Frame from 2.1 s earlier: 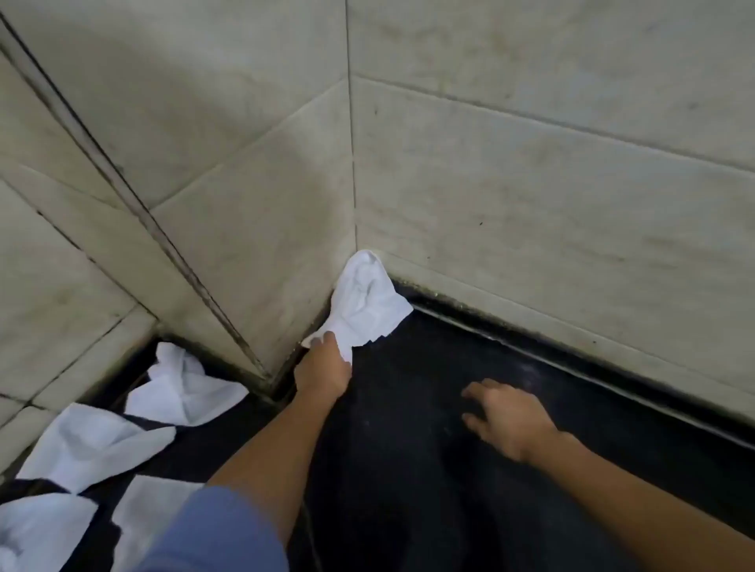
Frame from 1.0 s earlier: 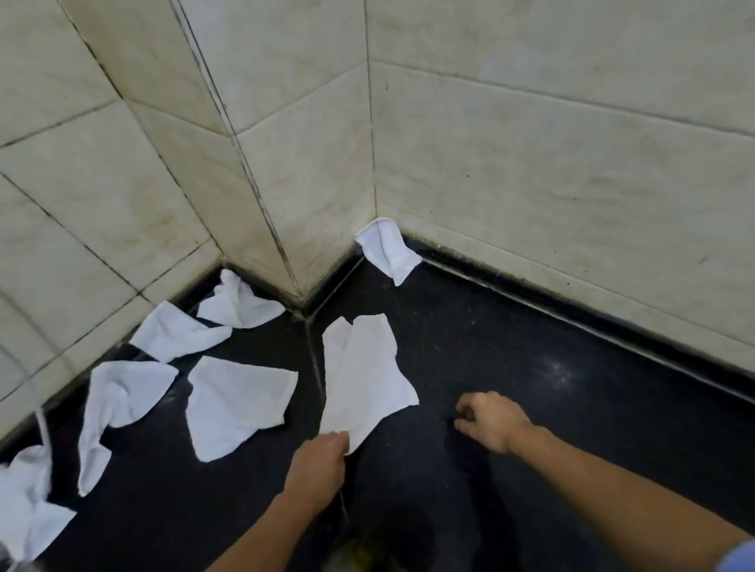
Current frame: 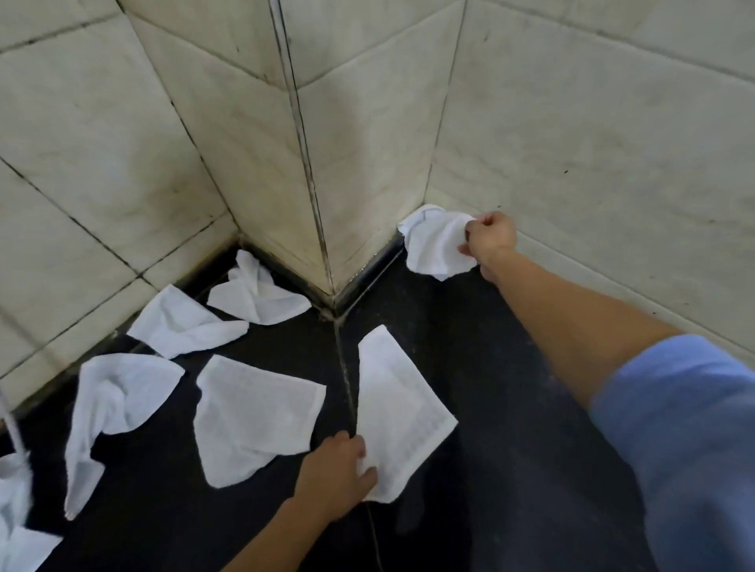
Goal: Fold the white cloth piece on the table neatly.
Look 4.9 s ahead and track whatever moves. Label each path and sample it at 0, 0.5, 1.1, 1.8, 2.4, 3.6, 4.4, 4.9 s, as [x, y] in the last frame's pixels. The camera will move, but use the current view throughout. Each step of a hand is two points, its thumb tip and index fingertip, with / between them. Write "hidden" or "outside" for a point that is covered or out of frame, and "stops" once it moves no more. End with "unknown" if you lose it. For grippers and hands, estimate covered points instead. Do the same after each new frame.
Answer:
white square cloth: [398, 413] [393, 419] [482, 477] [483, 466] [483, 478] [484, 485] [480, 488] [437, 485]
left hand: [376, 463]/[363, 453] [371, 443]/[359, 438] [409, 440]/[400, 436] [441, 449]/[440, 448] [422, 567]/[432, 545] [444, 491]/[438, 497] [430, 506]/[436, 463] [372, 487]/[375, 474]
right hand: [473, 227]/[473, 224] [428, 390]/[434, 375] [543, 502]/[554, 499] [543, 490]/[542, 463] outside [514, 513]/[508, 506] [543, 497]/[549, 498] [439, 479]/[447, 471]

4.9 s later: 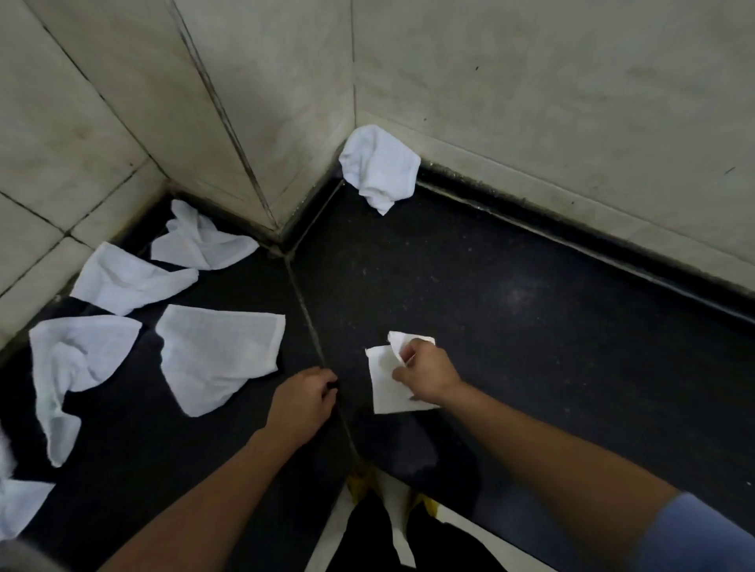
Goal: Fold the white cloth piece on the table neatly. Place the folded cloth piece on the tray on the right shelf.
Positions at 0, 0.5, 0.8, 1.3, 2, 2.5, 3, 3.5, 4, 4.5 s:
white square cloth: [393, 375] [399, 376] [399, 377] [399, 385] [624, 489] outside outside hidden hidden outside
left hand: [336, 388]/[338, 378] [386, 381]/[387, 353] [378, 399]/[372, 363] [323, 398]/[320, 363] [512, 398]/[512, 381] outside outside outside outside outside
right hand: [394, 370]/[400, 363] [420, 381]/[415, 359] [416, 392]/[427, 356] [394, 368]/[398, 342] [632, 474]/[646, 469] outside unknown

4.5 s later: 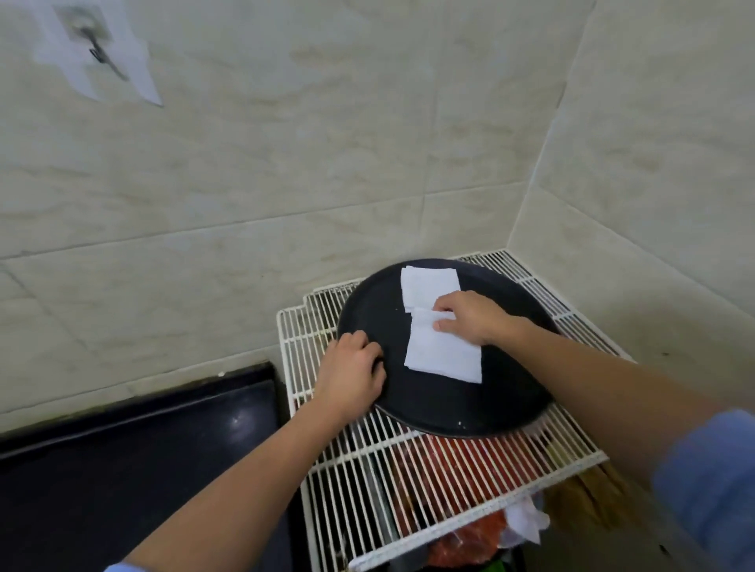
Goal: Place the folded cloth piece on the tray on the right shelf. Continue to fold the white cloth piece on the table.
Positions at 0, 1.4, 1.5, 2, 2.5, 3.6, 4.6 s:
right hand: [433, 322]/[433, 315] outside unknown

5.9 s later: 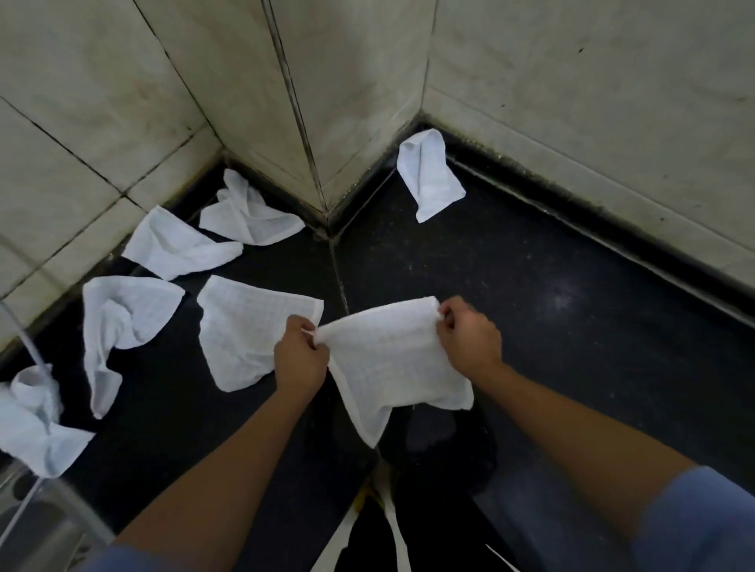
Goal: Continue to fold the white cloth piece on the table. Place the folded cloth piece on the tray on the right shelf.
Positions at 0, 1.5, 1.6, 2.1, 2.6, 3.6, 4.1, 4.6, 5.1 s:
white square cloth: [389, 357] [412, 370] [410, 367] [404, 359] [405, 365] [360, 374] [371, 371] [371, 381] [453, 435]
left hand: [320, 344]/[313, 332] [343, 356]/[346, 353] [341, 349]/[344, 349] [372, 389]/[366, 392] [355, 401]/[353, 374] [316, 404]/[316, 387] [343, 402]/[345, 360] [299, 442]/[296, 418] [334, 440]/[331, 424]
right hand: [441, 319]/[443, 310] [471, 338]/[469, 333] [465, 328]/[463, 325] [434, 377]/[435, 377] [458, 353]/[472, 337] [371, 368]/[367, 355] [398, 387]/[400, 345] [375, 369]/[374, 352] [441, 411]/[460, 399]

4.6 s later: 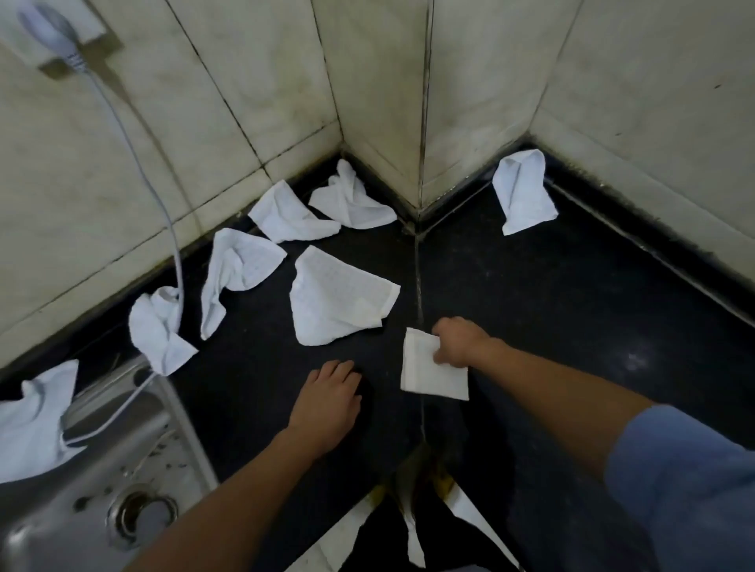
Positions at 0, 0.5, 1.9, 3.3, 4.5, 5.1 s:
white square cloth: [431, 367] [516, 462] hidden hidden hidden hidden
left hand: [357, 400]/[357, 380] [394, 399]/[393, 386] unknown
right hand: [436, 358]/[436, 343] [500, 398]/[519, 395] unknown

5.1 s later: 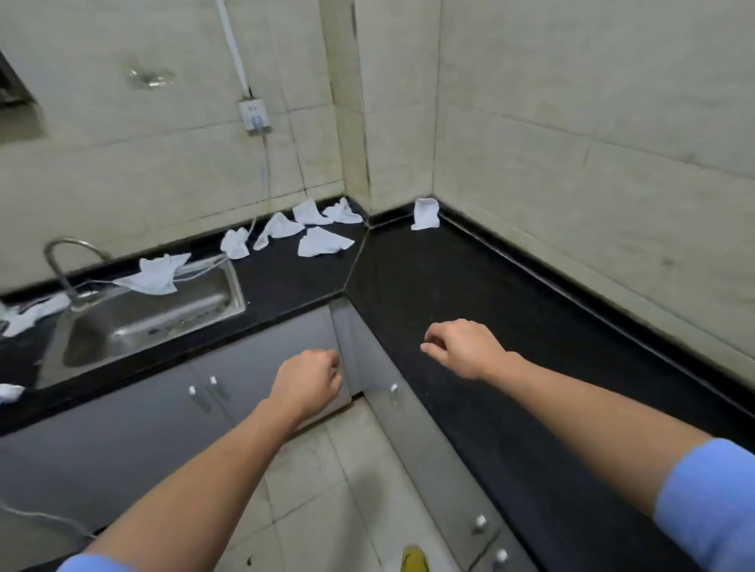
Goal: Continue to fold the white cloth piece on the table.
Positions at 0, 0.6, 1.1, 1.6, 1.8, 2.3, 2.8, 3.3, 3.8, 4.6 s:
white square cloth: [426, 213] [426, 213] [426, 213] [426, 213] [424, 210] [401, 217] [362, 264] [365, 266] [383, 256] [379, 264]
left hand: [338, 368]/[336, 365] [286, 265]/[284, 268] [314, 225]/[313, 227] [344, 224]/[344, 228] [348, 229]/[348, 232] [339, 231]/[340, 234] [329, 255]/[329, 257] [352, 255]/[345, 258] [356, 246]/[355, 245] [340, 275]/[343, 270]
right hand: [421, 344]/[427, 341] [351, 261]/[356, 260] [371, 234]/[379, 233] [408, 223]/[417, 219] [413, 224]/[424, 217] [403, 225]/[408, 222] [366, 277]/[372, 274] [371, 272]/[377, 274] [409, 246]/[413, 246] [403, 260]/[413, 265]

